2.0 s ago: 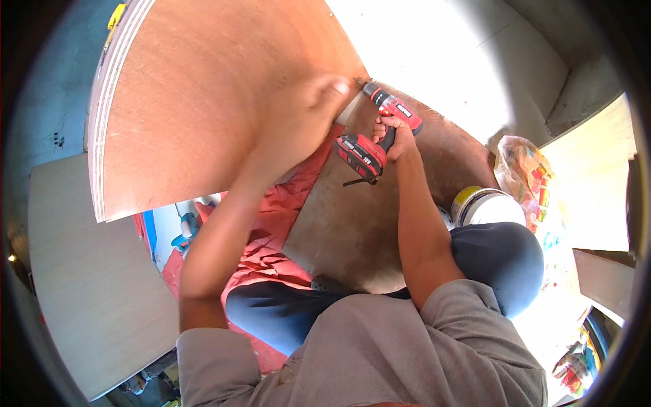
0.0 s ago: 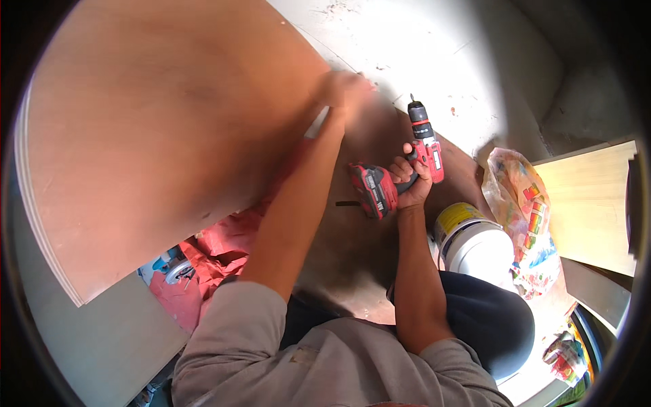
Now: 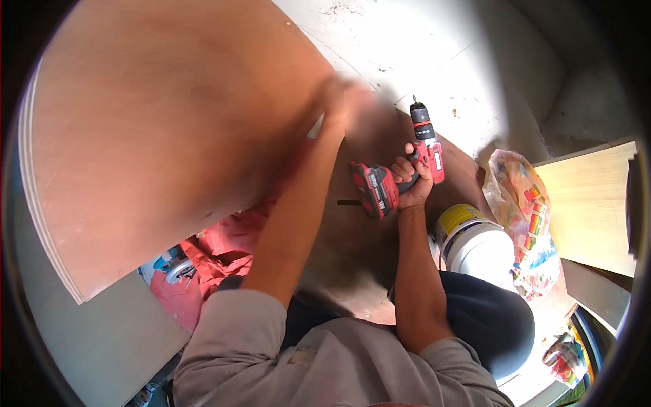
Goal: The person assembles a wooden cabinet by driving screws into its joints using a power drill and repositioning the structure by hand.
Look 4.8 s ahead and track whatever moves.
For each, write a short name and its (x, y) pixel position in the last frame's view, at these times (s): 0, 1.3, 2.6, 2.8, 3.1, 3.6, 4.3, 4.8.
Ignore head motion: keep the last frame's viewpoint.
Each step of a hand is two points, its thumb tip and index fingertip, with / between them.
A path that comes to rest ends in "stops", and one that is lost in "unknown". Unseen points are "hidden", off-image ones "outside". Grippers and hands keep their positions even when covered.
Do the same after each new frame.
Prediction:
red cordless drill: (413, 167) (365, 130) (374, 130) (373, 131) (374, 130) (372, 130) (385, 118) (387, 117)
reddish-brown plywood cabinet panel: (173, 127) (173, 127) (190, 141) (189, 144) (190, 143) (187, 147) (180, 145) (183, 139)
left hand: (357, 83)/(358, 88) (173, 258)/(173, 253) (111, 277)/(101, 242) (112, 275)/(104, 243) (111, 273)/(103, 240) (111, 279)/(103, 246) (113, 259)/(107, 235) (118, 253)/(112, 234)
right hand: (421, 165)/(408, 147) (361, 118)/(356, 118) (366, 115)/(367, 117) (367, 116)/(365, 118) (368, 117)/(367, 118) (369, 118)/(368, 119) (382, 106)/(378, 105) (384, 104)/(382, 105)

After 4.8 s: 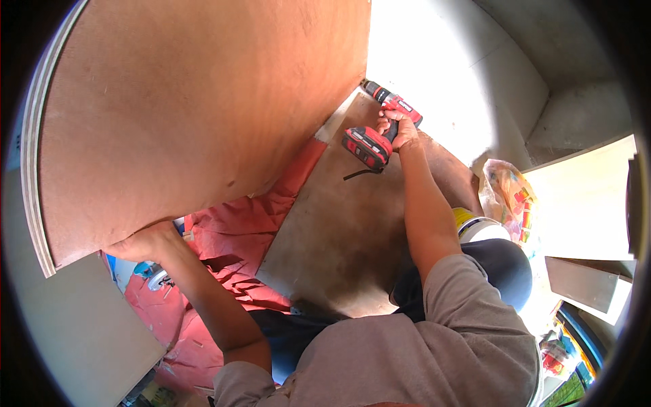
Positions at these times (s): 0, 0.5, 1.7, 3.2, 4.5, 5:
red cordless drill: (389, 123) (388, 123) (390, 123) (392, 127) (404, 141) (401, 179)
reddish-brown plywood cabinet panel: (193, 110) (200, 103) (197, 109) (191, 111) (133, 276) (133, 276)
left hand: (99, 229)/(95, 208) (94, 231)/(91, 200) (98, 230)/(94, 202) (99, 228)/(95, 198) (227, 215)/(231, 206) (317, 188)/(314, 177)
right hand: (387, 110)/(385, 111) (386, 111)/(382, 112) (389, 114)/(385, 114) (390, 117)/(388, 117) (408, 134)/(397, 128) (413, 186)/(391, 175)

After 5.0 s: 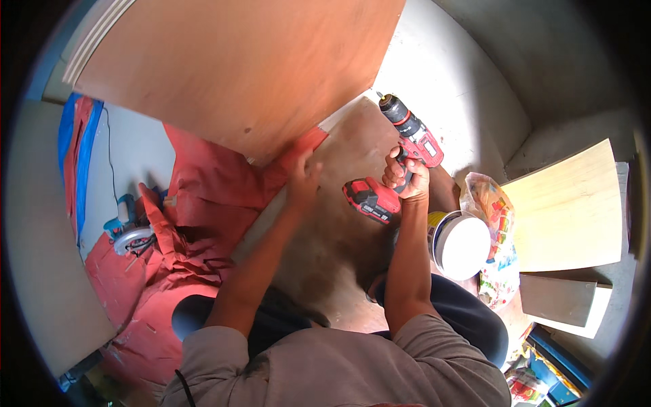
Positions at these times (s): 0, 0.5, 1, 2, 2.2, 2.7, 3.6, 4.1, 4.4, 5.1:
red cordless drill: (405, 158) (254, 180) (158, 248) (191, 226) (184, 234) (186, 232) (387, 136) (382, 132) stops
reddish-brown plywood cabinet panel: (249, 61) (249, 61) (249, 61) (249, 61) (249, 61) (249, 61) (238, 67) stops
left hand: (322, 167)/(320, 158) (198, 139)/(191, 138) (89, 250)/(99, 244) (119, 218)/(128, 213) (109, 239)/(122, 218) (128, 218)/(134, 198) (167, 99)/(154, 91) (170, 84)/(155, 89) (169, 83)/(159, 92) (165, 86)/(155, 92)
right hand: (414, 165)/(397, 153) (281, 180)/(254, 169) (176, 258)/(169, 247) (200, 239)/(196, 230) (194, 254)/(187, 242) (194, 255)/(184, 238) (391, 126)/(385, 125) (384, 120)/(379, 120) stops

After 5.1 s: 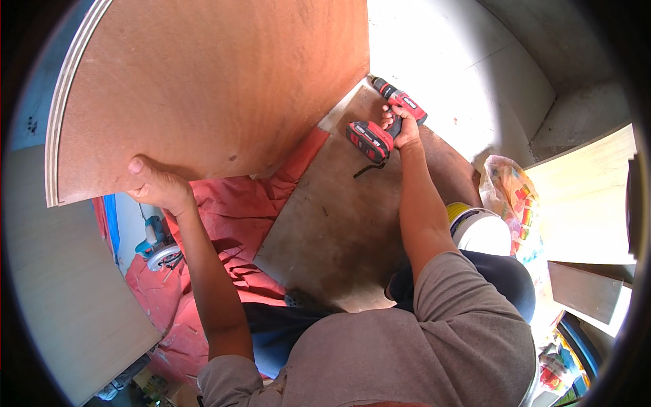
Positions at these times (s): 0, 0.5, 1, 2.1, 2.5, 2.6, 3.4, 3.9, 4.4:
left hand: (135, 159)/(135, 154) (133, 159)/(138, 155) (133, 162)/(147, 170) (134, 158)/(139, 156) (130, 160)/(146, 170) (129, 160)/(149, 175) (131, 160)/(149, 172) (130, 160)/(150, 176) (130, 161)/(149, 178)

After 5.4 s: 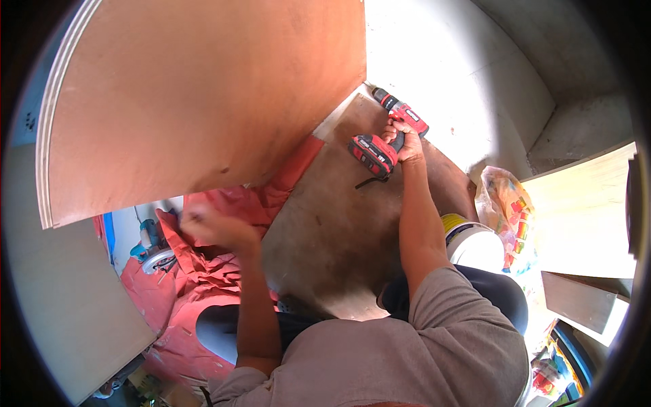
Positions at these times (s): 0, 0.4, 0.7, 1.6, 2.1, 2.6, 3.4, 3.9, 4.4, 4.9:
red cordless drill: (395, 132) (398, 136) (397, 137) (411, 144) (405, 177) (382, 207) (329, 212) (293, 236) (286, 244) (304, 237)
reddish-brown plywood cabinet panel: (203, 100) (203, 100) (203, 100) (203, 100) (203, 100) (203, 100) (203, 100) (203, 100) (203, 100) (263, 37)
left hand: (203, 195)/(204, 192) (368, 91)/(372, 97) (363, 87)/(368, 90) (320, 158)/(319, 167) (324, 216)/(317, 217) (241, 228)/(249, 228) unknown
right hand: (395, 123)/(393, 121) (398, 127)/(394, 124) (397, 128)/(393, 126) (420, 139)/(406, 128) (419, 180)/(407, 163) (395, 205)/(382, 188) (331, 215)/(320, 210) (289, 254)/(289, 244) (284, 251)/(270, 242) (300, 241)/(289, 232)

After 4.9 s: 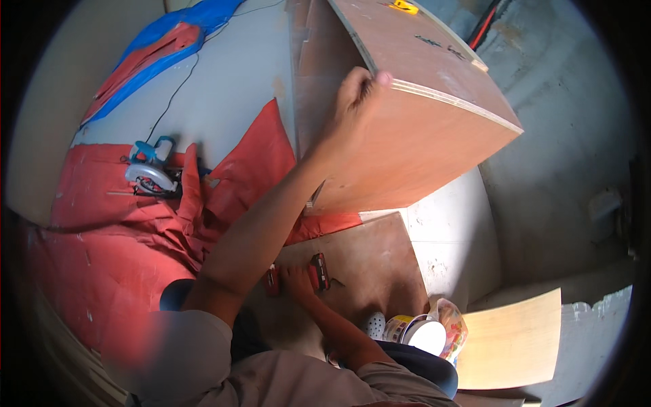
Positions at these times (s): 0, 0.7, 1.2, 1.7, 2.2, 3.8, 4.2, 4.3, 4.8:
reddish-brown plywood cabinet panel: (412, 148) (411, 155) (399, 145) (410, 146) (409, 143) (417, 178) (439, 167) (440, 165) (410, 165)
left hand: (382, 80)/(390, 90) (399, 73)/(389, 92) (366, 68)/(373, 69) (365, 64)/(364, 60) (370, 66)/(360, 55) (387, 156)/(385, 137) (448, 152)/(415, 144) (439, 156)/(403, 154) (359, 131)/(358, 127)
right hand: (286, 278)/(283, 265) (494, 154)/(489, 152) (507, 131)/(504, 125) (510, 134)/(507, 127) (493, 137)/(493, 131) unknown

